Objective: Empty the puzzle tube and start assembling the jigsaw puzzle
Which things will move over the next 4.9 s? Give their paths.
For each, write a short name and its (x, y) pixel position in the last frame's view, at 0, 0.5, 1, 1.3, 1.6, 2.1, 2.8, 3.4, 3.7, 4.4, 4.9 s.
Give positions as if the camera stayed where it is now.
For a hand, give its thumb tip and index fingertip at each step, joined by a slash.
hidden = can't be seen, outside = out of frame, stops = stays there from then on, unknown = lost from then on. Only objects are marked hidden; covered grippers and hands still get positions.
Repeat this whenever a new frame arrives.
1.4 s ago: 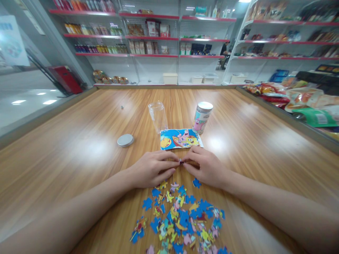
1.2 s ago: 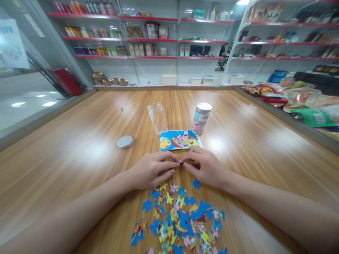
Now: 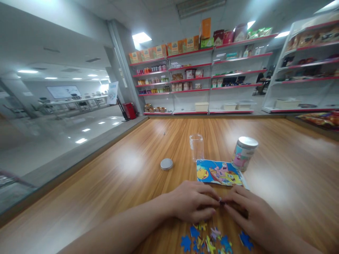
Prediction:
left hand: (215, 216)/(222, 210) (209, 202)/(217, 202) outside/(214, 238) outside/(211, 239) outside/(207, 238) outside/(208, 237) (222, 245)/(207, 230) (210, 245)/(207, 240) (207, 237)/(208, 240) (204, 234)/(211, 242) (207, 238)/(211, 244)
right hand: (229, 205)/(224, 207) (237, 203)/(230, 203) (236, 252)/(229, 252) outside outside outside outside/(225, 252) outside outside outside outside

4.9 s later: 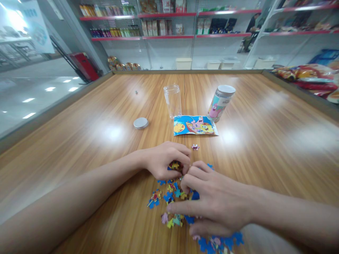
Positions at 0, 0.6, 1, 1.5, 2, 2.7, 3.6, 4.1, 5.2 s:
left hand: (179, 173)/(182, 176) (180, 176)/(180, 177) (185, 187)/(177, 176) (193, 206)/(188, 180) (191, 208)/(187, 180) (184, 206)/(181, 180) (187, 202)/(181, 179) (189, 198)/(178, 179) (193, 184)/(179, 176)
right hand: (189, 237)/(170, 210) (211, 195)/(198, 200) (213, 190)/(203, 200) (212, 192)/(200, 202) (211, 192)/(201, 201) (209, 192)/(194, 199) (212, 193)/(199, 201) (207, 177)/(200, 184) (213, 184)/(207, 192)

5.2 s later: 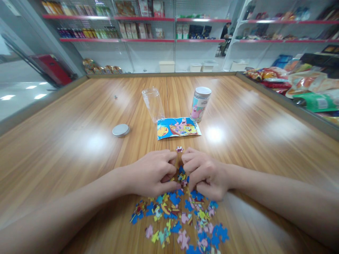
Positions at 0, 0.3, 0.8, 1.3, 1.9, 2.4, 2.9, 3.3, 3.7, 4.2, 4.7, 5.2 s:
yellow puzzle piece: hidden hidden hidden (160, 170) (163, 170) (163, 169) (166, 167) (166, 169) (168, 168) (169, 165) stops
light pink puzzle piece: hidden hidden hidden (173, 169) (172, 171) (171, 176) (171, 177) (169, 181) stops
left hand: (179, 188)/(165, 182) (179, 191)/(165, 183) (177, 194)/(163, 183) (158, 169)/(151, 162) (162, 172)/(161, 170) (162, 176)/(161, 168) (167, 167)/(163, 165) (168, 168)/(165, 165) (169, 168)/(160, 167) (169, 170)/(159, 167) (169, 169)/(160, 168) (167, 171)/(158, 171)
right hand: (198, 184)/(193, 194) (198, 188)/(185, 197) (200, 190)/(188, 199) (195, 174)/(185, 180) (192, 173)/(173, 175) (193, 174)/(173, 180) (192, 175)/(175, 182) (193, 177)/(173, 181) (189, 178)/(176, 183) (180, 185)/(174, 182) (178, 186)/(175, 181) (178, 182)/(174, 180)

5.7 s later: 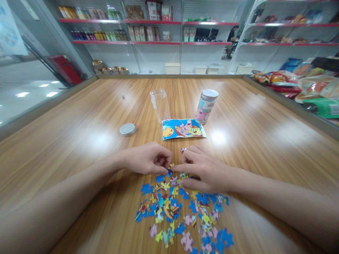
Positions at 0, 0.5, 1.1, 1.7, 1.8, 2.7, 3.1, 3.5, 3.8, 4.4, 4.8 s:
blue and white patterned puzzle piece: hidden hidden hidden (223, 194) (223, 194) (192, 148) (188, 147) stops
left hand: (166, 174)/(164, 171) (168, 175)/(164, 172) (178, 195)/(162, 172) (175, 166)/(187, 153) (175, 166)/(187, 153) (176, 170)/(186, 155) (178, 173)/(188, 157) (176, 168)/(187, 160) stops
right hand: (181, 184)/(173, 171) (183, 180)/(176, 173) (236, 206)/(234, 182) (231, 195)/(231, 180) (231, 198)/(231, 180) (196, 148)/(191, 145) (190, 147)/(189, 145) (192, 148)/(189, 148) (191, 148)/(190, 148) (192, 148)/(192, 149) (191, 146)/(194, 150)

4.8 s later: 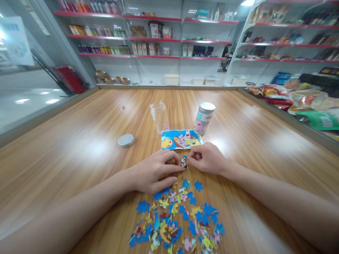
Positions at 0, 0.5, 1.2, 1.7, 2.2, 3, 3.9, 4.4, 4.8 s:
left hand: (175, 181)/(186, 172) (173, 178)/(184, 172) (174, 178)/(185, 173) (175, 177)/(186, 172) (175, 178)/(186, 172) (175, 175)/(184, 171) stops
right hand: (190, 158)/(192, 162) (187, 158)/(189, 161) (188, 157)/(185, 157) (188, 158)/(185, 157) (187, 157)/(185, 157) (186, 160)/(183, 158) (185, 160)/(188, 160) stops

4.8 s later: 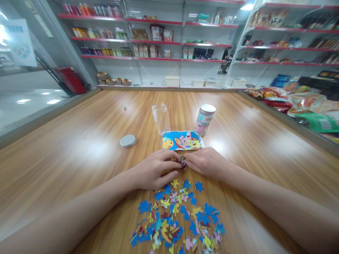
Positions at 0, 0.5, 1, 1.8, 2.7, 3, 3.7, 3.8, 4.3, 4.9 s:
right hand: (186, 161)/(188, 161) (186, 160)/(189, 161) (186, 162)/(187, 162) (186, 161)/(188, 162) (186, 161)/(186, 161) (186, 161)/(187, 161) (190, 159)/(185, 158) (191, 160)/(185, 159) (192, 164)/(183, 164) (192, 163)/(190, 167)

